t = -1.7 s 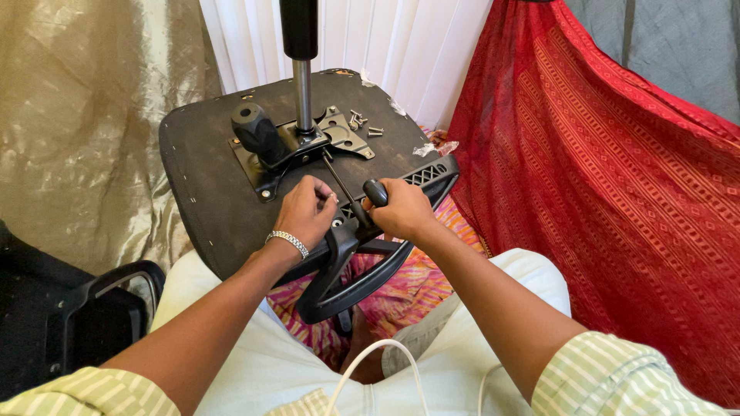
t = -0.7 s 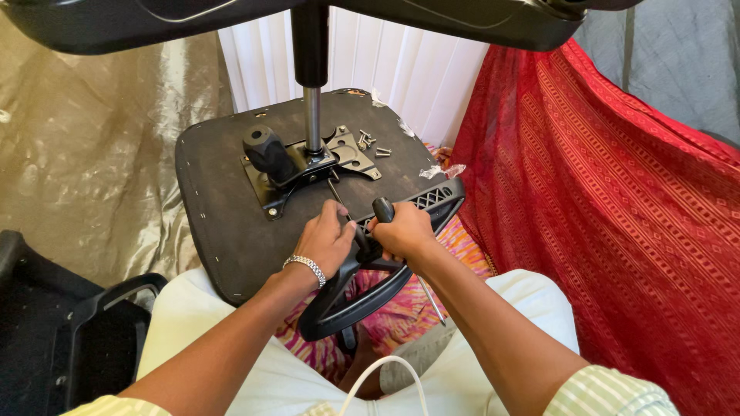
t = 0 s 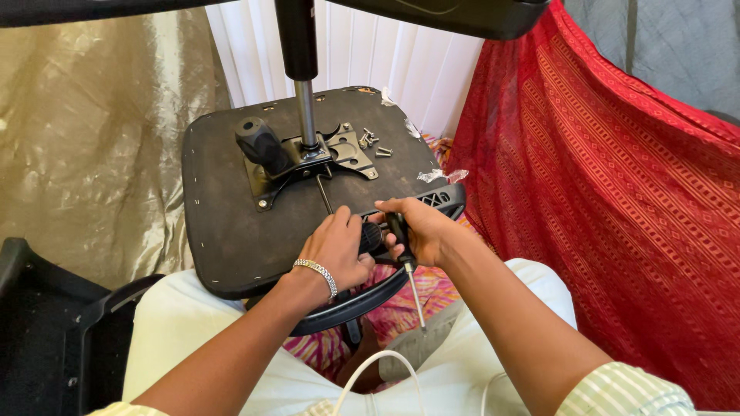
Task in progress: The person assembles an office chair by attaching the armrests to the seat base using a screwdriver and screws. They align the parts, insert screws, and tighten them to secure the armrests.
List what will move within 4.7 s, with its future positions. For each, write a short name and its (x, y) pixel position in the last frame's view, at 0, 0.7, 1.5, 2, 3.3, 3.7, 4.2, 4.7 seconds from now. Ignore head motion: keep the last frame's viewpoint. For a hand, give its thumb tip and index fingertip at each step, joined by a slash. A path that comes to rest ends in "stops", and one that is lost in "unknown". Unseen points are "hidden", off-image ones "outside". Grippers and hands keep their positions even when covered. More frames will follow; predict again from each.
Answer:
black-handled screwdriver: (405, 254) (411, 173) (394, 170) (383, 170) (382, 190) (379, 193) (391, 185) (377, 193)
black office chair with armrest: (306, 188) (310, 183) (298, 176) stops
left hand: (365, 256)/(355, 234) (375, 216)/(371, 204) (365, 218)/(369, 209) (379, 246)/(356, 223) (364, 241)/(361, 213) (365, 236)/(367, 210) (368, 221)/(367, 211) (371, 225)/(369, 215)
right hand: (383, 207)/(381, 222) (403, 150)/(414, 133) (379, 143)/(387, 123) (374, 144)/(387, 113) (387, 178)/(389, 169) (387, 185)/(379, 184) (389, 154)/(404, 167) (378, 185)/(382, 174)

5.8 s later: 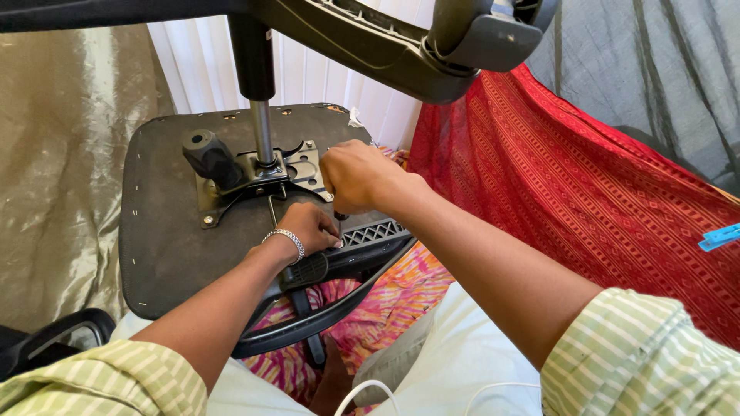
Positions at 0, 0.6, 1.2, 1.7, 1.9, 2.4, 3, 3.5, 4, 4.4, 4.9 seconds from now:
black-handled screwdriver: (341, 211) (348, 208) (346, 210) (351, 209) stops
right hand: (347, 200)/(340, 191) (344, 185)/(348, 175) (347, 186)/(354, 180) (336, 168)/(368, 173) (349, 186)/(355, 162) (358, 184)/(370, 182) (342, 180)/(357, 184) (333, 178)/(368, 168) (352, 200)/(343, 173) (360, 197)/(365, 177) (355, 191)/(371, 201)

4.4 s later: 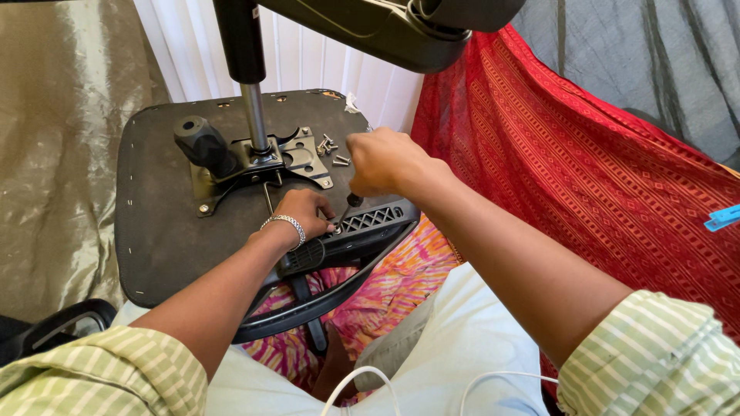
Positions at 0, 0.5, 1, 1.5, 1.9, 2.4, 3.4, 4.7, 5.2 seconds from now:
black-handled screwdriver: (356, 196) (352, 195) (352, 194) (350, 186) (351, 196) (354, 196) (342, 194) stops
right hand: (360, 183)/(365, 163) (355, 176)/(371, 187) (335, 178)/(365, 154) (351, 190)/(335, 163) (350, 174)/(361, 168) (342, 168)/(369, 182) (348, 189)/(342, 183) (348, 196)/(337, 186) (330, 159)/(351, 149)

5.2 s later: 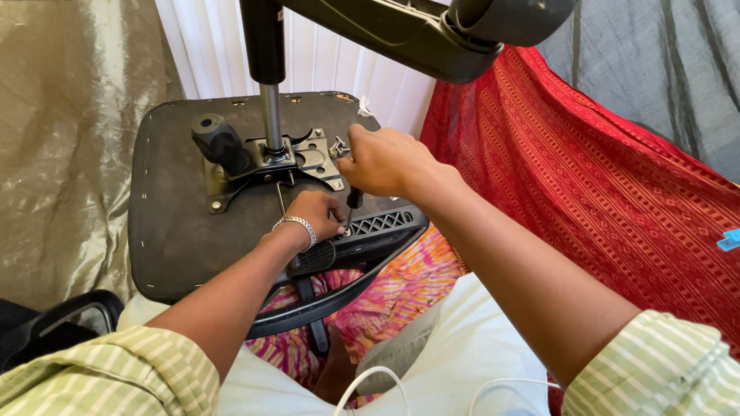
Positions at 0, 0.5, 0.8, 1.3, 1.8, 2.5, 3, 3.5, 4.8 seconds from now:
black-handled screwdriver: (355, 194) (363, 186) (361, 188) (361, 181) (365, 184) (371, 184) (375, 184) (368, 181) (423, 199)
right hand: (342, 160)/(364, 151) (353, 140)/(365, 133) (351, 157)/(364, 137) (360, 155)/(365, 138) (360, 162)/(383, 146) (369, 160)/(387, 147) (370, 158)/(383, 143) (358, 161)/(373, 135) (399, 137)/(410, 120)

